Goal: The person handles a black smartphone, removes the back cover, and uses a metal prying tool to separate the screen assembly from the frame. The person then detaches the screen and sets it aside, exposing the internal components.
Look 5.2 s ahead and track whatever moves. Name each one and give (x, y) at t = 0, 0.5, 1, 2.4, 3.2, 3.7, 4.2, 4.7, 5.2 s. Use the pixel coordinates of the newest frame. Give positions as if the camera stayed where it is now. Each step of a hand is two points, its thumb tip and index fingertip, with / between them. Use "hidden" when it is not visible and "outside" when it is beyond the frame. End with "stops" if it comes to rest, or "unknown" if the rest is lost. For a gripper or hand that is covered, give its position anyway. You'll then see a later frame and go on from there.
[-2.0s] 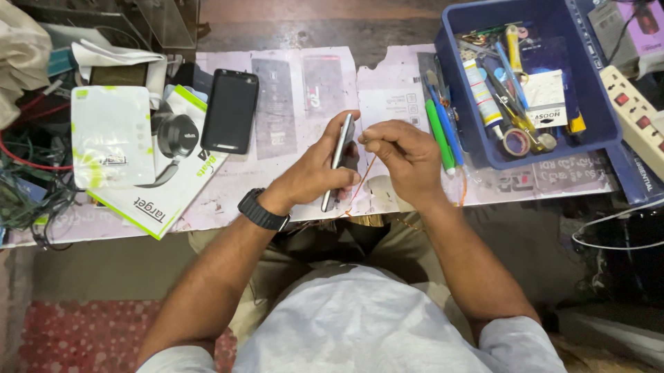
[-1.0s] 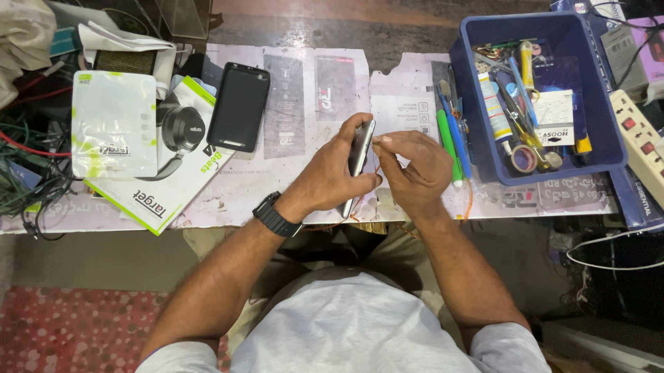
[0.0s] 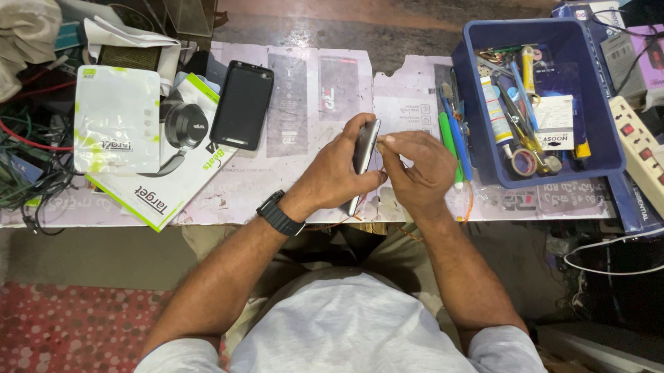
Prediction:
black smartphone with silver edges: (364, 166) (367, 165) (366, 162) (368, 161) (363, 156) (358, 144) (354, 136) (362, 130) (350, 116)
ejector pin on orange string: (382, 169) (383, 171) (385, 169) (384, 167) (398, 171) (374, 192) stops
left hand: (381, 179)/(368, 115) (378, 176)/(369, 116) (379, 172)/(370, 114) (379, 171)/(373, 113) (374, 167)/(370, 107) (344, 140)/(364, 98) (337, 116)/(351, 95) (330, 107)/(333, 100) (318, 101)/(320, 95)
right hand: (378, 144)/(389, 139) (381, 146)/(388, 140) (381, 144)/(390, 140) (383, 141)/(391, 139) (412, 131)/(414, 121) (372, 137)/(385, 112) (365, 132)/(366, 124) (375, 124)/(374, 115) (405, 164)/(399, 144)

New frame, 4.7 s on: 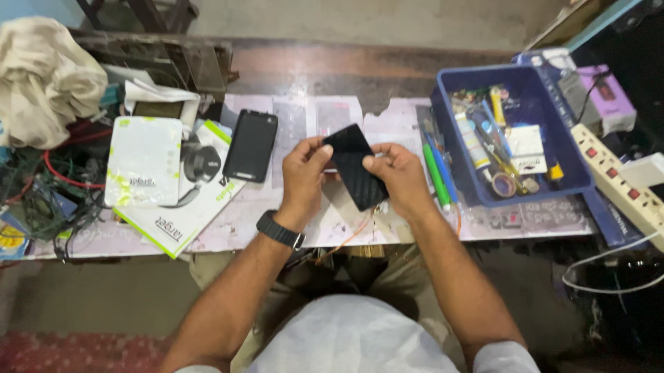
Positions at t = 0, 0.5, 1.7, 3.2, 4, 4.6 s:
black smartphone with silver edges: (357, 167) (346, 156) (353, 160) (356, 163) (366, 162) (370, 156)
small metal SIM tray: hidden hidden hidden (326, 151) (332, 152) (255, 136)
left hand: (328, 149)/(331, 144) (318, 146)/(319, 141) (325, 147)/(326, 138) (322, 147)/(324, 140) (322, 147)/(328, 154) (246, 127)/(239, 130)
right hand: (367, 162)/(367, 154) (396, 194)/(389, 177) (377, 197)/(395, 166) (364, 163)/(362, 155) (374, 161)/(374, 155) (377, 157)/(378, 149)

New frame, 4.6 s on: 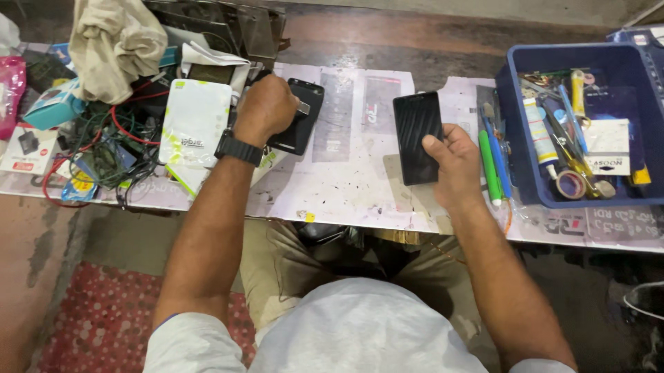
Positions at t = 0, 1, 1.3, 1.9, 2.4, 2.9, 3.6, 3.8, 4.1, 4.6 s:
black smartphone with silver edges: (420, 138) (423, 162) (422, 168) (425, 165) (421, 165) (420, 167) (412, 165) stops
left hand: (293, 97)/(287, 100) (400, 140)/(396, 118) (399, 146)/(397, 130) (398, 150)/(399, 124) (395, 152)/(395, 126) (396, 149)/(395, 123) (394, 149)/(395, 132) (394, 147)/(391, 135) (397, 149)/(391, 137) (397, 152)/(392, 138)
right hand: (427, 140)/(430, 131) (430, 176)/(397, 134) (425, 180)/(396, 138) (430, 170)/(390, 143) (424, 172)/(390, 141) (422, 174)/(394, 143) (411, 180)/(396, 135) stops

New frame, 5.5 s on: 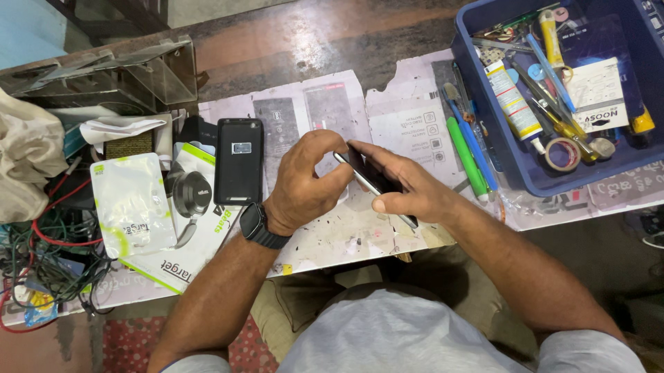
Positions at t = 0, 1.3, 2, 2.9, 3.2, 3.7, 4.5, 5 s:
black smartphone with silver edges: (376, 184) (374, 186) (380, 187) (372, 170) (371, 170) (373, 170) (374, 180) (371, 194)
left hand: (350, 170)/(345, 169) (352, 174)/(346, 169) (390, 209)/(378, 197) (397, 213)/(390, 231) (396, 216)/(386, 234) (395, 211)/(387, 227) (389, 217)/(368, 197) (380, 215)/(347, 190)
right hand: (379, 206)/(353, 147) (378, 207)/(349, 149) (380, 166)/(347, 143) (372, 174)/(355, 131) (374, 178)/(358, 125) (372, 161)/(355, 124) (370, 158)/(347, 138) (373, 169)/(341, 157)

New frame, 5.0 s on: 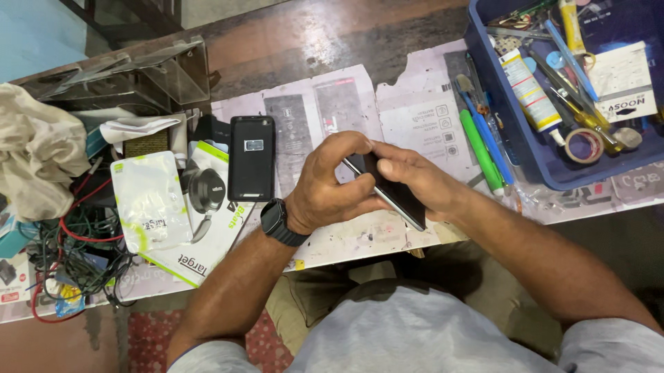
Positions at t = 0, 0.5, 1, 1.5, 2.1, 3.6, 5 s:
black smartphone with silver edges: (384, 189) (383, 189) (385, 191) (387, 191) (387, 191) (392, 177) (386, 175)
left hand: (393, 209)/(360, 184) (386, 203)/(356, 182) (387, 207)/(354, 180) (388, 209)/(351, 180) (388, 209)/(345, 177) (381, 175)/(357, 155) (426, 229)/(412, 206)
right hand: (386, 163)/(354, 151) (388, 204)/(354, 154) (392, 205)/(355, 162) (391, 208)/(353, 164) (394, 207)/(350, 165) (396, 187)/(361, 156) (394, 149)/(361, 139)

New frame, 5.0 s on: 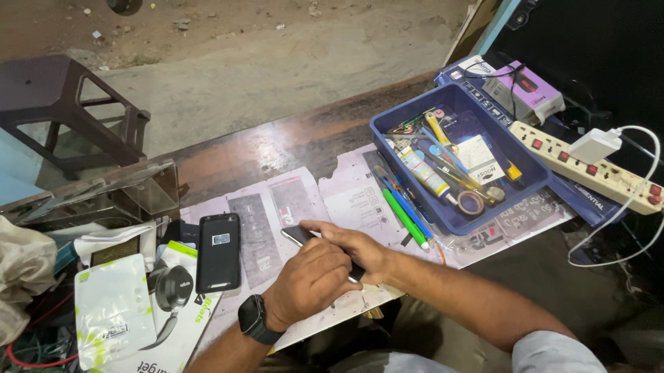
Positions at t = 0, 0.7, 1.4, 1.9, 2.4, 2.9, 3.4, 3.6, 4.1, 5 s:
left hand: (361, 290)/(346, 271) (354, 298)/(339, 275) (355, 290)/(342, 282) (360, 280)/(341, 273) (356, 284)/(341, 277) (352, 285)/(337, 281) (350, 282)/(339, 281) (348, 283)/(337, 279) (351, 280)/(334, 279) (351, 284)/(344, 286)
right hand: (328, 231)/(302, 228) (301, 238)/(292, 236) (309, 229)/(309, 227) (293, 231)/(299, 238) (290, 234)/(299, 242) (291, 234)/(297, 242) (292, 229)/(291, 242) (293, 228)/(291, 242) (292, 228)/(298, 245) (289, 234)/(293, 243)

